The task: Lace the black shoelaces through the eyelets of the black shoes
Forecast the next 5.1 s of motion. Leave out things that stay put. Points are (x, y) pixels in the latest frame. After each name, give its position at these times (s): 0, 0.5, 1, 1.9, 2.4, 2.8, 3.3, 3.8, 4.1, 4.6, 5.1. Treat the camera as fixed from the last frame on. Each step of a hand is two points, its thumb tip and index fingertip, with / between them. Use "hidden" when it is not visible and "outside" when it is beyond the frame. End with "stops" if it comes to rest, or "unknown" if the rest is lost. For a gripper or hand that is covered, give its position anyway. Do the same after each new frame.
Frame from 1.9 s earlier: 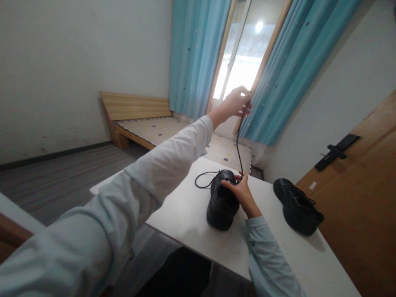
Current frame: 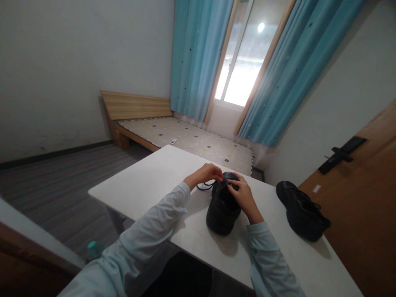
black shoelace: (212, 184) (212, 184) (213, 184) (226, 178) (244, 177) (247, 179) (247, 184) (254, 185) (257, 186) (243, 197) (243, 197)
left hand: (222, 181)/(223, 180) (225, 181)/(222, 178) (224, 182)/(223, 179) (222, 169)/(224, 169) (229, 176)/(230, 172) (238, 185)/(246, 183) (236, 187)/(239, 189) stops
right hand: (227, 185)/(224, 181) (227, 185)/(225, 183) (227, 184)/(226, 184) (245, 177)/(243, 179) (267, 173)/(268, 177) (275, 176)/(275, 179) (273, 175)/(274, 179) (295, 182)/(297, 187) (304, 185)/(307, 187) (243, 183)/(241, 181) (239, 184)/(238, 180)

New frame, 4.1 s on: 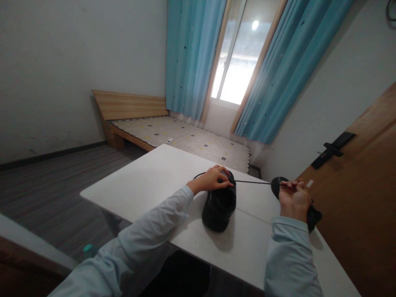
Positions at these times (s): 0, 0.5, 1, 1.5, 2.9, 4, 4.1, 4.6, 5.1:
black shoelace: (252, 182) (239, 194) (239, 193) (238, 189) (228, 176) (214, 169) (214, 169) (213, 179) (213, 181)
left hand: (229, 185)/(232, 186) (229, 186)/(233, 186) (230, 185)/(234, 186) (232, 185)/(233, 181) (230, 172)/(228, 172) (208, 142)/(205, 145) (206, 142)/(203, 144) (222, 178)/(222, 178) (222, 183)/(222, 181)
right hand: (297, 180)/(300, 182) (239, 179)/(238, 178) (235, 181)/(234, 177) (235, 180)/(233, 178) (229, 185)/(231, 172) (229, 189)/(228, 176) (229, 189)/(229, 176) (229, 189)/(230, 178) (225, 185)/(224, 183)

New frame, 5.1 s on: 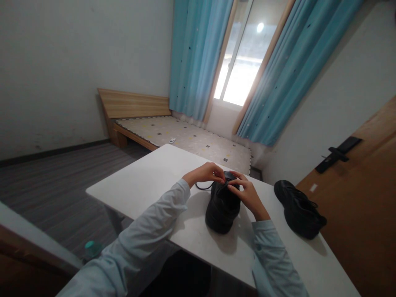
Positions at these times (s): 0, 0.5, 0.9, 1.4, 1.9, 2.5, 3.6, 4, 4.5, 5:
black shoelace: (215, 181) (217, 182) (227, 183) (234, 194) (238, 197) (217, 177) (217, 173) (230, 171) (235, 175) (238, 176)
left hand: (224, 184)/(224, 182) (226, 185)/(223, 182) (225, 195)/(230, 177) (223, 194)/(233, 180) (223, 193)/(230, 179) (212, 169)/(212, 169) (216, 163)/(214, 162) (226, 170)/(225, 169) (230, 175)/(229, 174) (229, 179)/(236, 183)
right hand: (228, 186)/(227, 185) (224, 187)/(224, 188) (237, 180)/(237, 184) (248, 182)/(248, 186) (256, 187)/(257, 190) (252, 201)/(241, 187) (240, 175)/(240, 173) (238, 177)/(237, 170) (239, 177)/(238, 178) (241, 178)/(243, 179)

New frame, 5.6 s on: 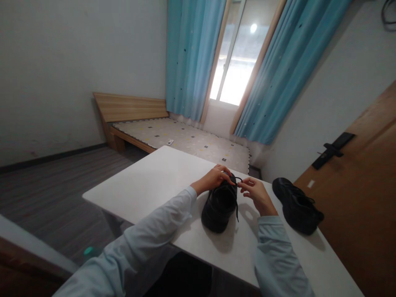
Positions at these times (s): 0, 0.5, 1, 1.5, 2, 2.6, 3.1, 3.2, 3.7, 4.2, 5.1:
black shoelace: (238, 181) (237, 182) (237, 184) (236, 185) (235, 185) (236, 184) (235, 181) (235, 182) (233, 178) (237, 176) (215, 168)
left hand: (224, 178)/(234, 184) (230, 180)/(235, 181) (231, 185)/(230, 183) (231, 185)/(231, 183) (231, 186)/(233, 185) (230, 185)/(232, 183) (232, 179)/(231, 177) (231, 177)/(230, 177) (229, 167)/(228, 170) (232, 170)/(229, 172) (203, 140)/(201, 144)
right hand: (237, 184)/(243, 185) (236, 184)/(240, 189) (234, 184)/(240, 189) (236, 185)/(238, 188) (235, 186)/(237, 186) (235, 185)/(237, 186) (234, 180)/(236, 183) (234, 180)/(237, 184) (233, 181)/(233, 182) (240, 180)/(240, 182) (239, 179)/(241, 181)

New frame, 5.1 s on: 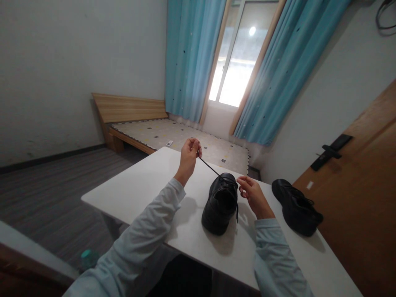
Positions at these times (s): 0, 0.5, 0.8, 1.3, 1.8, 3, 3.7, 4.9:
black shoelace: (212, 168) (210, 175) (218, 181) (219, 182) (220, 183) (222, 183) (224, 188) (244, 180)
left hand: (199, 139)/(198, 144) (214, 155)/(211, 155) (220, 182)/(220, 179) (221, 184)/(221, 181) (222, 185)/(221, 181) (222, 186)/(221, 181) (225, 188)/(224, 182) (225, 196)/(230, 178)
right hand: (237, 180)/(238, 181) (231, 180)/(228, 185) (230, 179)/(225, 184) (229, 181)/(224, 184) (229, 181)/(224, 184) (226, 185)/(222, 186) (224, 190)/(221, 189) (276, 170)/(274, 176)

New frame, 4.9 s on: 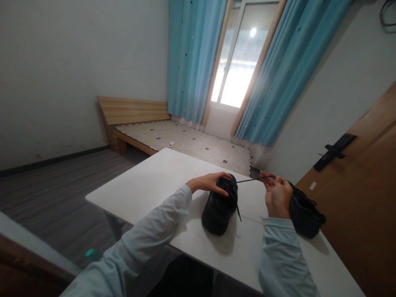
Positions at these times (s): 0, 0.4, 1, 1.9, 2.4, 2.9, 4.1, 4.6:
black shoelace: (246, 181) (249, 186) (238, 190) (236, 188) (237, 186) (226, 178) (227, 188) (226, 189)
left hand: (227, 197)/(232, 179) (226, 196)/(232, 180) (232, 189)/(232, 186) (233, 193)/(233, 191) (232, 187)/(232, 187) (225, 163)/(224, 167) (230, 181)/(224, 180) (223, 179)/(222, 180)
right hand: (277, 171)/(276, 177) (281, 172)/(278, 178) (237, 187)/(240, 190) (232, 187)/(234, 185) (231, 192)/(232, 179) (231, 197)/(230, 177) (232, 180)/(234, 184) (235, 180)/(236, 185)

